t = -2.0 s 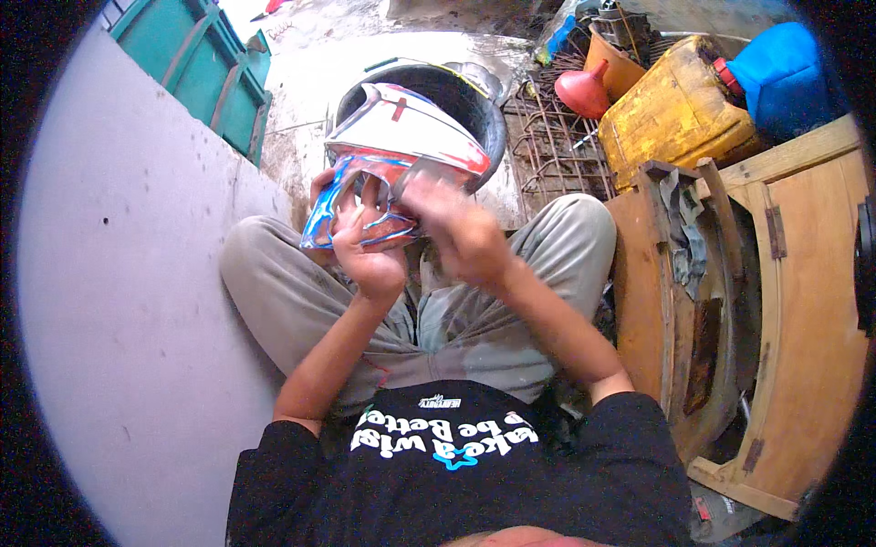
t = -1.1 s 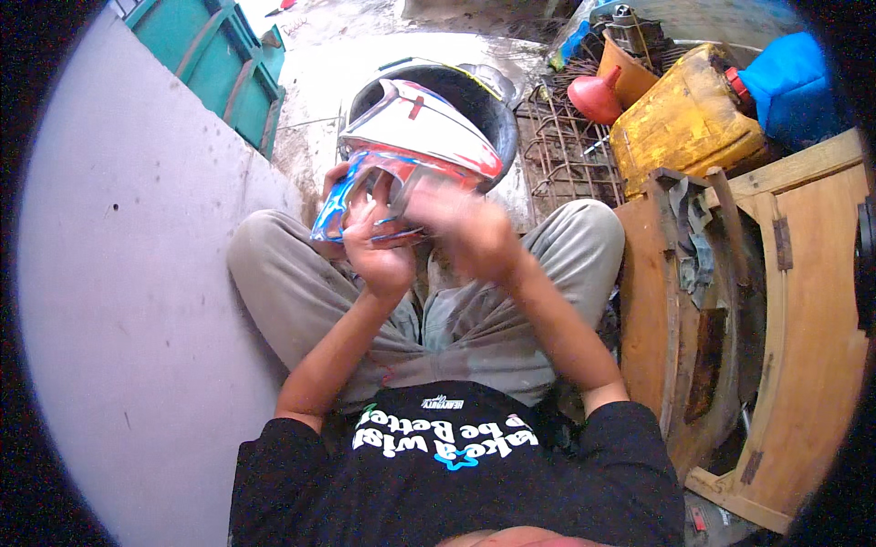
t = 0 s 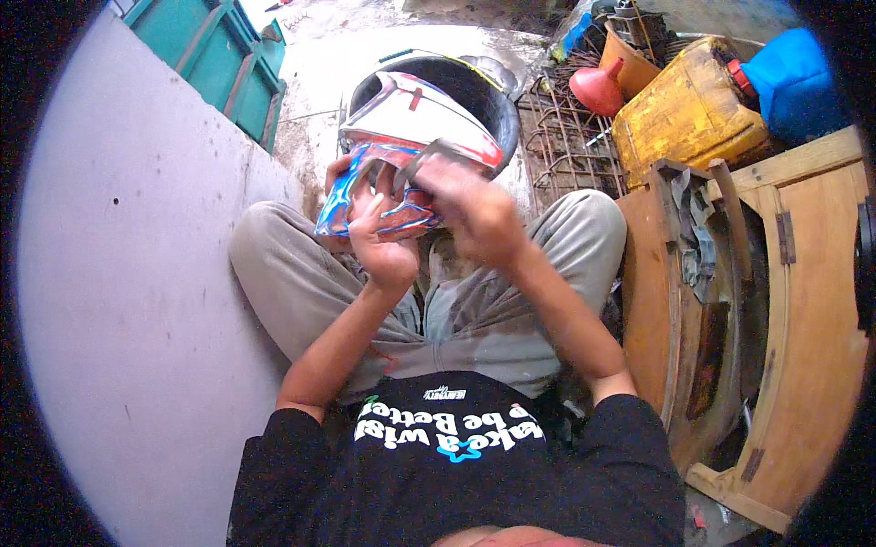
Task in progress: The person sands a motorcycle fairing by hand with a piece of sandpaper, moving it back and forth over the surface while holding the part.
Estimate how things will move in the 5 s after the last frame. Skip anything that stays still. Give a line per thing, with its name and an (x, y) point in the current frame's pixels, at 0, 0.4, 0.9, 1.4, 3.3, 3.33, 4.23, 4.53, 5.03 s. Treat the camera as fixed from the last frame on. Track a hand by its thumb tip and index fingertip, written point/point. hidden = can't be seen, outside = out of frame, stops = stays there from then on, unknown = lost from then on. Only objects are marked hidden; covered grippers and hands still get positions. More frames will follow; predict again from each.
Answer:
gray piece of sandpaper: (430, 160) (412, 173) (443, 153) (443, 148) (395, 216) (408, 193) (394, 213) (397, 215) (423, 173)
left hand: (367, 206)/(385, 175) (363, 196)/(372, 162) (351, 202)/(373, 176) (347, 199)/(380, 176) (371, 205)/(378, 155) (365, 204)/(378, 164) (345, 208)/(369, 178) (378, 205)/(396, 181) (375, 210)/(356, 161)
right hand: (445, 206)/(424, 178) (432, 210)/(408, 179) (454, 197)/(434, 168) (443, 196)/(427, 168) (428, 248)/(401, 232) (436, 225)/(412, 205) (450, 199)/(428, 178) (444, 212)/(426, 186) (444, 222)/(424, 199)

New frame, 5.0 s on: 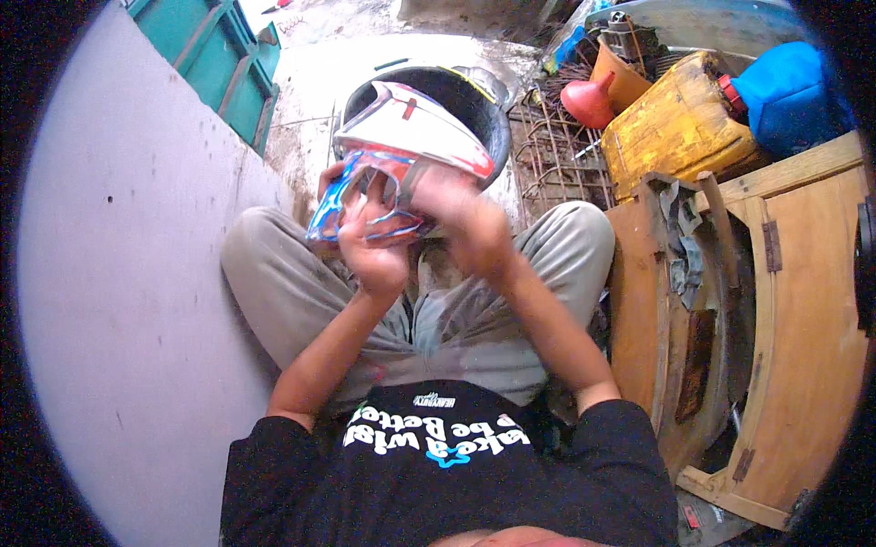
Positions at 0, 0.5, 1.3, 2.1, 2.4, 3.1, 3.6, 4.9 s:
gray piece of sandpaper: (416, 181) (424, 177) (438, 151) (405, 195) (398, 221) (388, 227) (393, 232) (423, 176)
left hand: (369, 216)/(351, 167) (353, 204)/(382, 192) (339, 205)/(367, 177) (337, 207)/(364, 183) (340, 211)/(367, 173) (364, 216)/(381, 191) (343, 210)/(365, 170) (338, 209)/(363, 201)
right hand: (436, 230)/(416, 206) (439, 222)/(419, 200) (445, 201)/(429, 174) (446, 221)/(428, 198) (436, 237)/(417, 210) (429, 240)/(402, 221) (436, 237)/(418, 215) (434, 240)/(414, 213)

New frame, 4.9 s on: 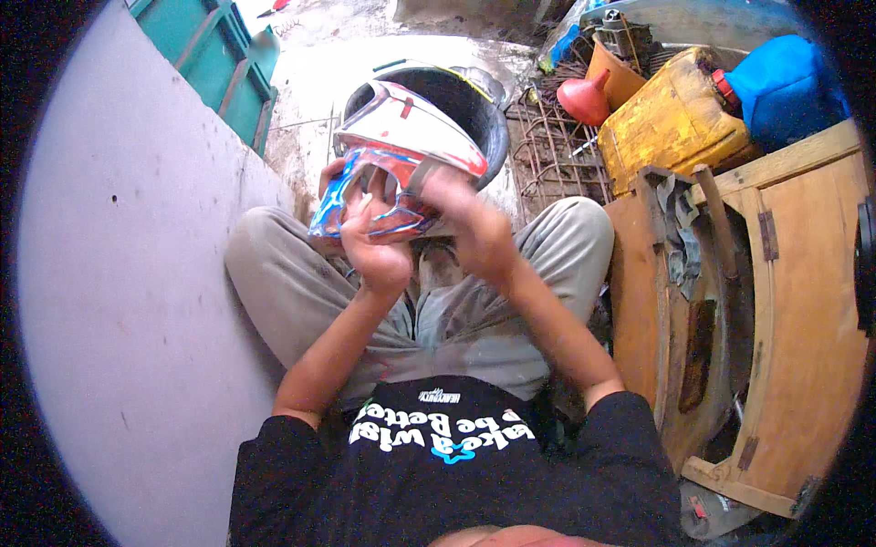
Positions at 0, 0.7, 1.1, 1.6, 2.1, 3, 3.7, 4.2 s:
white, red and blue motorcycle fairing: (401, 149) (394, 155) (388, 156) (386, 157) (394, 160) (403, 133) (418, 130) (391, 125)
gray piece of sandpaper: (424, 175) (397, 218) (399, 200) (382, 228) (394, 212) hidden hidden (463, 118)
left hand: (342, 209)/(366, 200) (341, 203)/(368, 193) (340, 205)/(371, 192) (343, 211)/(374, 206) (341, 211)/(366, 202) (351, 196)/(370, 164) (405, 105)/(414, 108) (373, 114)/(381, 110)
right hand: (436, 238)/(416, 211) (427, 248)/(402, 227) (433, 225)/(416, 197) (425, 239)/(404, 214) (427, 227)/(410, 198) (496, 126)/(462, 135) (488, 90)/(450, 90) (471, 98)/(459, 106)

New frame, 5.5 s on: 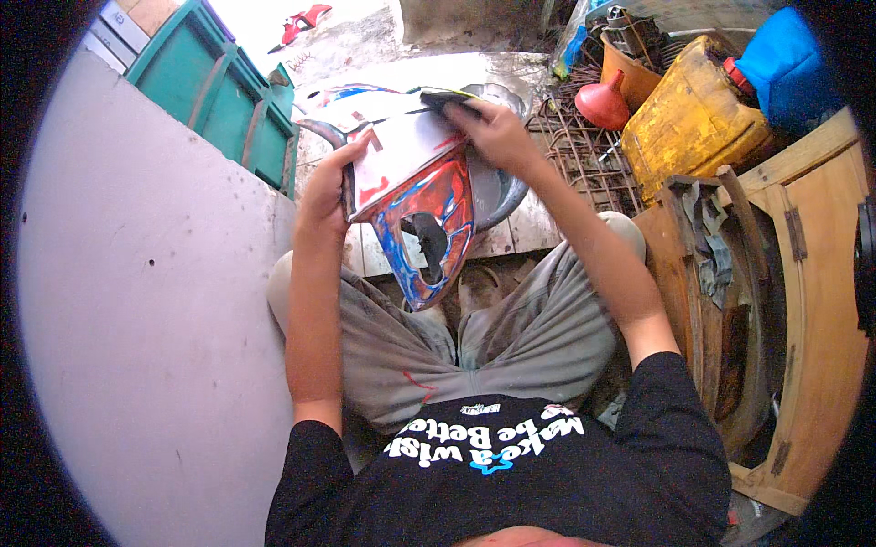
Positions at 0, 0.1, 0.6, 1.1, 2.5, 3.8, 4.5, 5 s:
white, red and blue motorcycle fairing: (404, 164) (392, 165) (404, 166) (404, 180) (402, 184) (398, 186) (415, 185) (406, 186)
gray piece of sandpaper: (442, 101) (414, 136) (435, 109) (414, 147) (420, 152) (424, 152) (445, 125) (425, 144)
left hand: (362, 137)/(378, 131) (357, 135)/(375, 127) (359, 142)/(375, 135) (377, 141)/(396, 139) (343, 175)/(396, 155) (339, 174)/(390, 154) (356, 173)/(400, 156) (349, 175)/(399, 156)
right hand: (456, 117)/(447, 107) (439, 153)/(419, 138) (453, 136)/(429, 113) (444, 164)/(417, 147) (444, 185)/(420, 162) (447, 177)/(422, 159) (458, 140)/(443, 124) (444, 173)/(421, 152)

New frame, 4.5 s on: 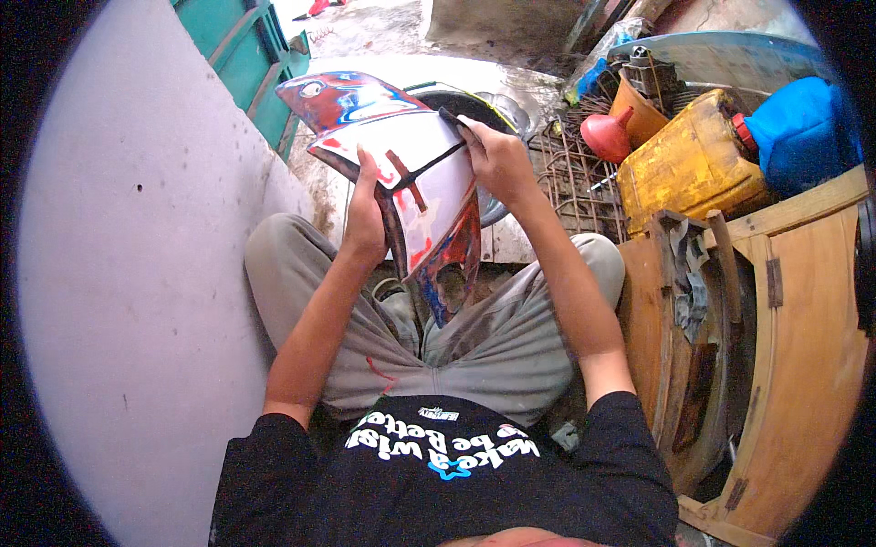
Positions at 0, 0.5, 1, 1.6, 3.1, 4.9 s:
white, red and blue motorcycle fairing: (412, 172) (404, 171) (398, 162) (407, 170) (409, 176) (395, 164)
gray piece of sandpaper: (452, 122) (430, 135) (398, 166) (429, 140) (440, 120) (440, 119)
left hand: (359, 148)/(403, 142) (351, 149)/(403, 142) (346, 154)/(399, 143) (346, 149)/(398, 139) (355, 156)/(395, 148) (326, 146)/(377, 128)
right hand: (461, 139)/(450, 121) (443, 166)/(425, 142) (419, 194)/(397, 170) (443, 173)/(424, 148) (451, 155)/(434, 128) (457, 152)/(440, 121)

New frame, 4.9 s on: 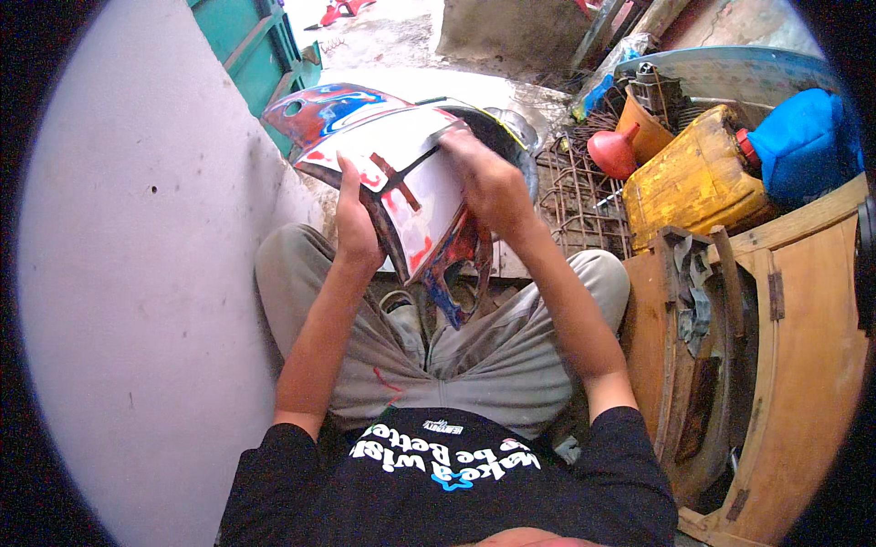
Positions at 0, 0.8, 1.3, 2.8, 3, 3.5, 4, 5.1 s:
white, red and blue motorcycle fairing: (404, 178) (415, 185) (408, 179) (394, 179) (395, 167) (402, 170) (419, 187) (412, 181)
gray piece of sandpaper: (449, 134) (450, 134) (451, 144) (446, 148) (393, 200) (405, 181) (463, 133) (444, 150)
left hand: (336, 157)/(387, 141) (349, 159)/(402, 145) (339, 158)/(386, 140) (325, 154)/(369, 138) (324, 161)/(373, 143) (334, 165)/(397, 149) (362, 163)/(407, 149) (341, 160)/(383, 143)
right hand: (465, 167)/(449, 137) (466, 162)/(450, 133) (452, 189)/(432, 171) (457, 184)/(442, 159) (418, 234)/(395, 212) (431, 213)/(409, 197) (472, 150)/(460, 127) (462, 183)/(444, 157)

